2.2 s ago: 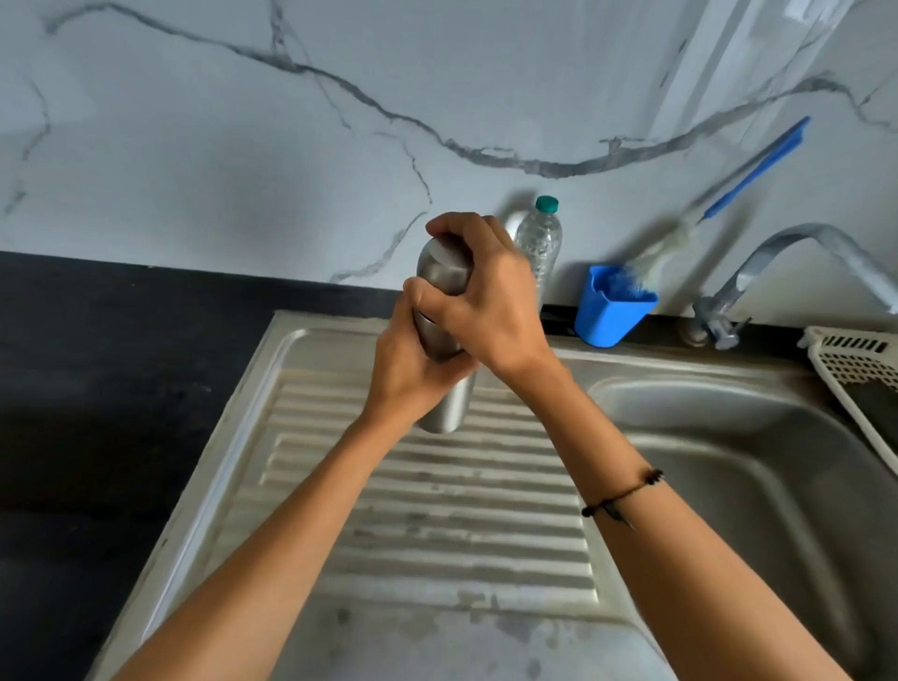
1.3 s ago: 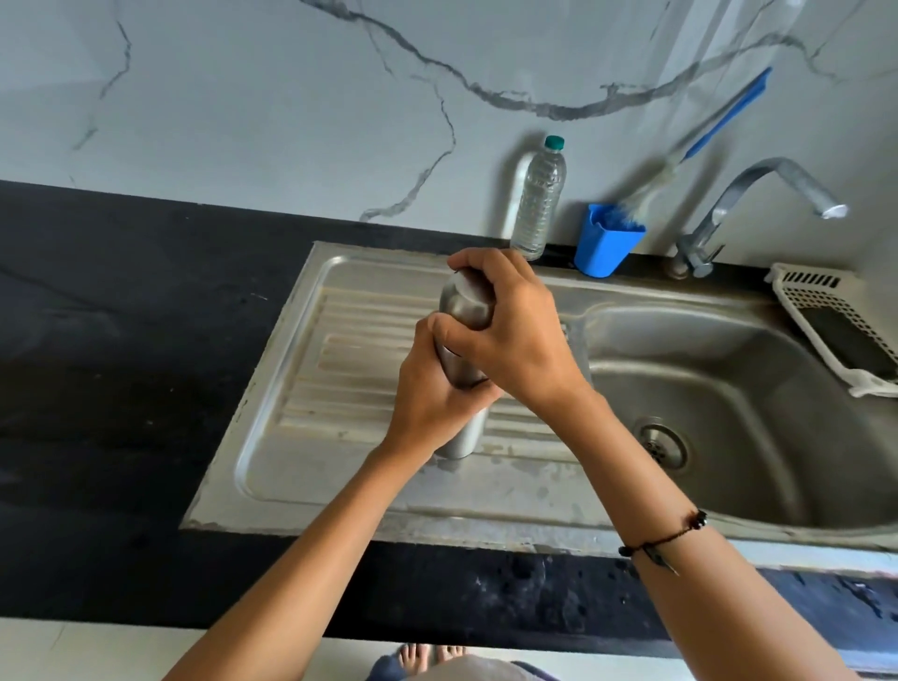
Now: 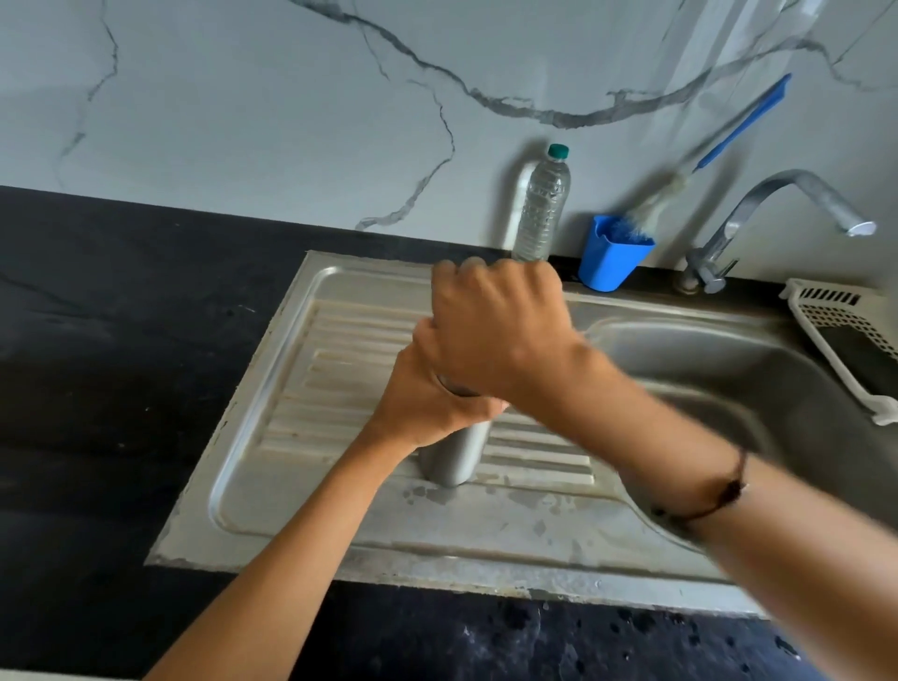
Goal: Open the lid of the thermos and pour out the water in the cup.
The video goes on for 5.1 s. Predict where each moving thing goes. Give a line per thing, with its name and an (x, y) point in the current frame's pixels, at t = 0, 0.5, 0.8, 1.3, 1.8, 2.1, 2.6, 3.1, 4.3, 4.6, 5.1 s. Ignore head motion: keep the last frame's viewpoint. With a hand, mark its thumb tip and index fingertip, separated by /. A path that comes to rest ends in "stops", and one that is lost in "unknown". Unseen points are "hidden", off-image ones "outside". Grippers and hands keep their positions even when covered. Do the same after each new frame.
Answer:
stainless steel thermos body: (453, 435) (465, 447) (471, 437) (473, 437) (473, 434) (472, 436) (472, 434) (471, 434) (473, 428) (481, 428) (494, 431)
steel thermos cup lid: (456, 353) (465, 365) (482, 337) (484, 334) (484, 330) (483, 342) (481, 330) (477, 332) (561, 265) (516, 346) (506, 349)
left hand: (511, 389)/(492, 347) (517, 406)/(500, 345) (513, 401)/(494, 358) (516, 401)/(504, 352) (515, 403)/(500, 351) (516, 404)/(502, 350) (515, 405)/(498, 349) (516, 409)/(500, 357) (516, 410)/(501, 348) (518, 412)/(501, 350) (524, 408)/(502, 350)
right hand: (425, 297)/(467, 304) (436, 362)/(453, 353) (431, 372)/(437, 299) (453, 363)/(437, 290) (438, 365)/(466, 295) (471, 392)/(421, 308) (453, 380)/(455, 297) (448, 366)/(446, 310) (569, 305)/(528, 256) (521, 367)/(505, 335) (511, 352)/(505, 322)

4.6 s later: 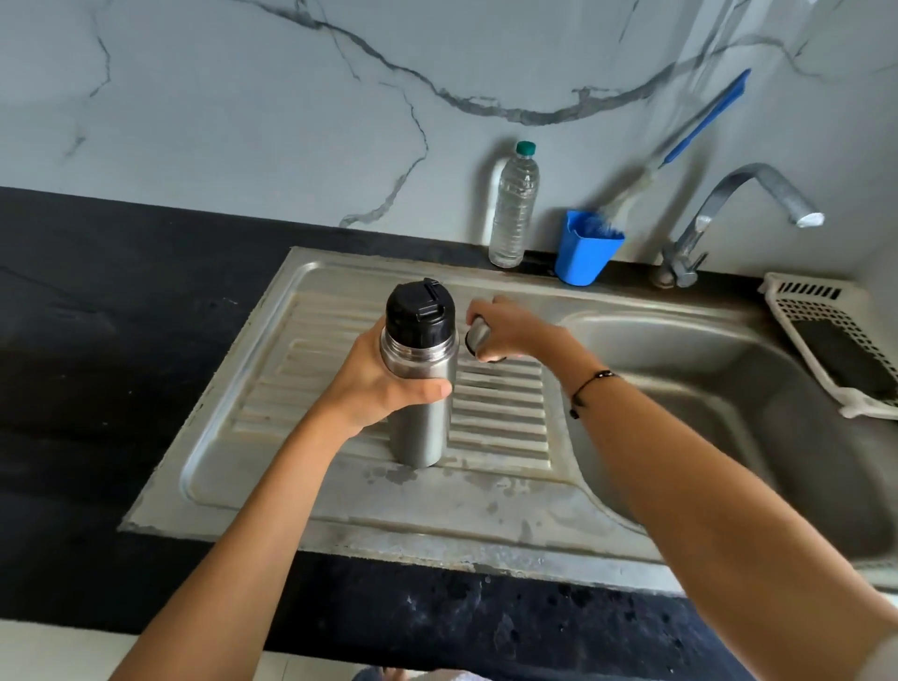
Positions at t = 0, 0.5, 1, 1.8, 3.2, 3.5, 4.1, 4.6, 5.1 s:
black thermos stopper: (420, 312) (414, 312) (411, 331) (409, 299) (413, 305) (422, 318) (416, 320) (419, 305) (412, 309)
left hand: (449, 391)/(445, 336) (455, 387)/(445, 335) (462, 388)/(442, 339) (461, 368)/(437, 331) (458, 374)/(441, 326) (458, 368)/(444, 324) (455, 368)/(443, 324) (456, 371)/(440, 314) (456, 373)/(440, 325)
right hand: (483, 356)/(469, 326) (477, 342)/(473, 314) (356, 262)/(444, 295) (380, 302)/(433, 302) (393, 328)/(407, 279) (437, 328)/(384, 323) (436, 343)/(380, 344) (403, 351)/(369, 285) (389, 344)/(382, 304)

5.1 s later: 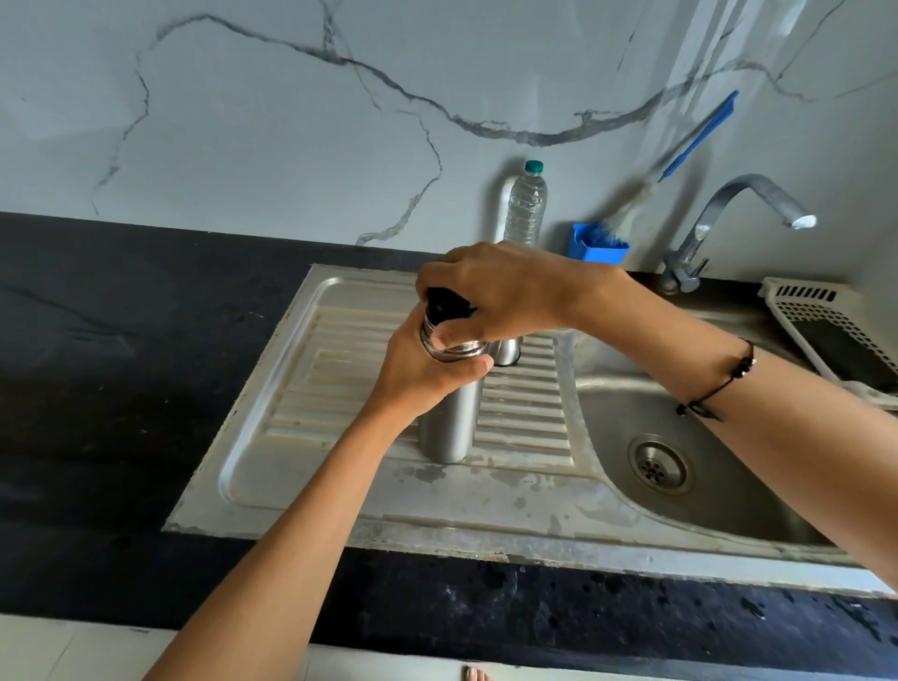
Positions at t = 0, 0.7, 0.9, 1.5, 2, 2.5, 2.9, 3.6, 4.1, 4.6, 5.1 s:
stainless steel thermos body: (450, 403) (450, 399) (452, 396) (458, 393) (453, 385) (497, 388) (723, 409) (748, 427) (721, 418) (724, 429) (708, 430)
black thermos stopper: (449, 305) (485, 258) (522, 284) (502, 373) stops
left hand: (488, 366)/(472, 322) (491, 365)/(468, 320) (493, 366)/(468, 320) (494, 366)/(469, 320) (489, 385)/(455, 332) (537, 387)/(504, 336) (789, 412)/(696, 360) (781, 439)/(751, 390) (757, 444)/(741, 387) (753, 460)/(745, 401) (739, 463)/(737, 405)
right hand: (430, 337)/(420, 302) (491, 290)/(442, 262) (516, 307)/(493, 278) (501, 390)/(492, 358) (493, 381)/(505, 334) (614, 434)/(630, 414) (758, 461)/(759, 446) (827, 485)/(803, 489) (852, 472)/(831, 485) (867, 473)/(854, 487) (867, 472)/(855, 487)

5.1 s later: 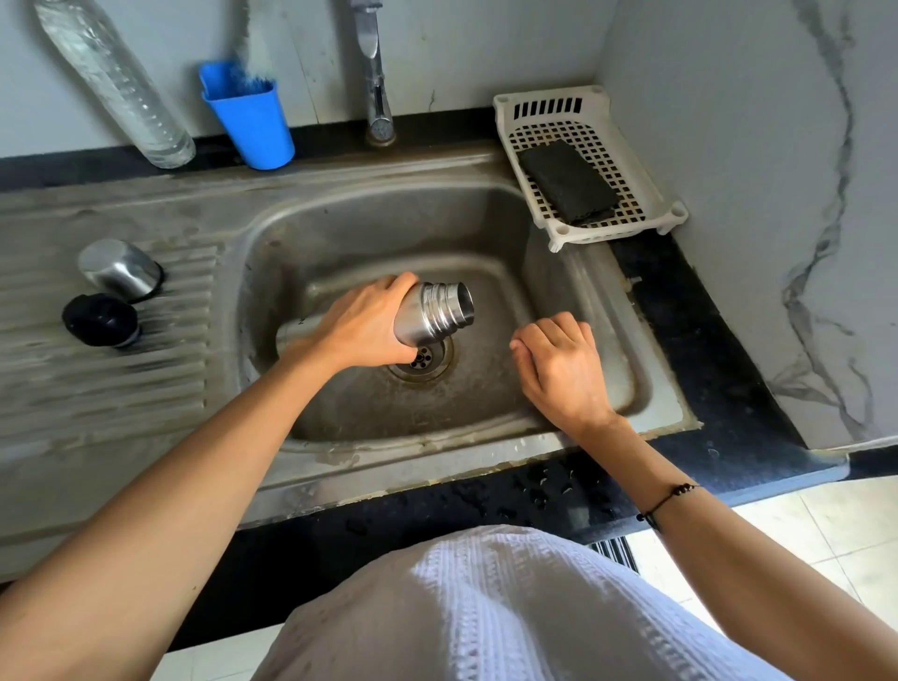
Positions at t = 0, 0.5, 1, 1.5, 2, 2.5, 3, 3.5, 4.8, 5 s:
stainless steel thermos body: (379, 323) (387, 320) (387, 318) (387, 313) (383, 314) (383, 313) (381, 316) (380, 311) (371, 307) (372, 305)

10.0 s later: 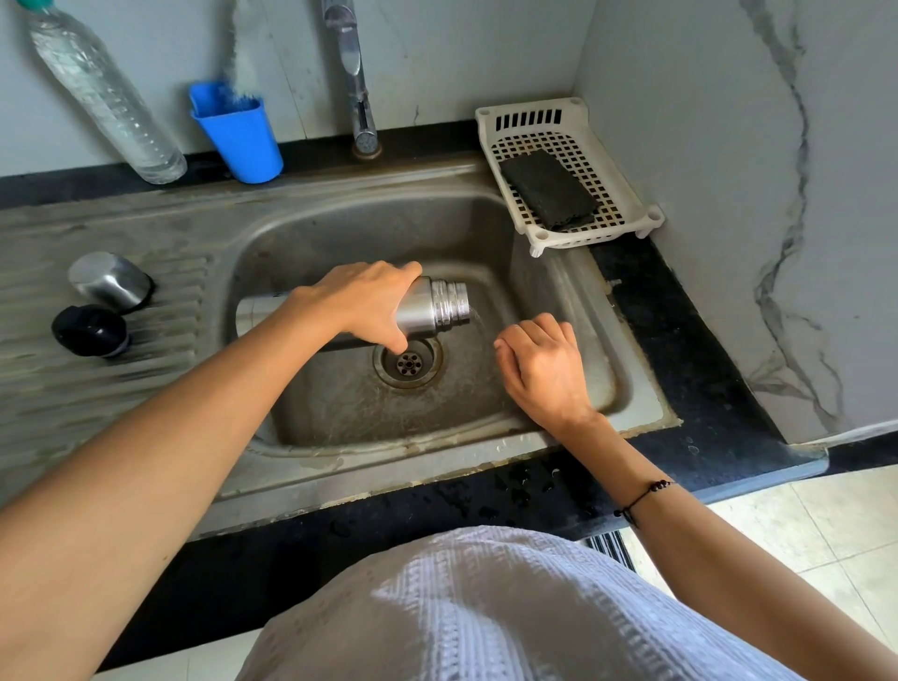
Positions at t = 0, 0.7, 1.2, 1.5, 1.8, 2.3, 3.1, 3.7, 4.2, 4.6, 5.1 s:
stainless steel thermos body: (354, 312) (351, 313) (348, 312) (347, 315) (344, 317) (342, 317) (340, 317) (337, 317) (332, 314) stops

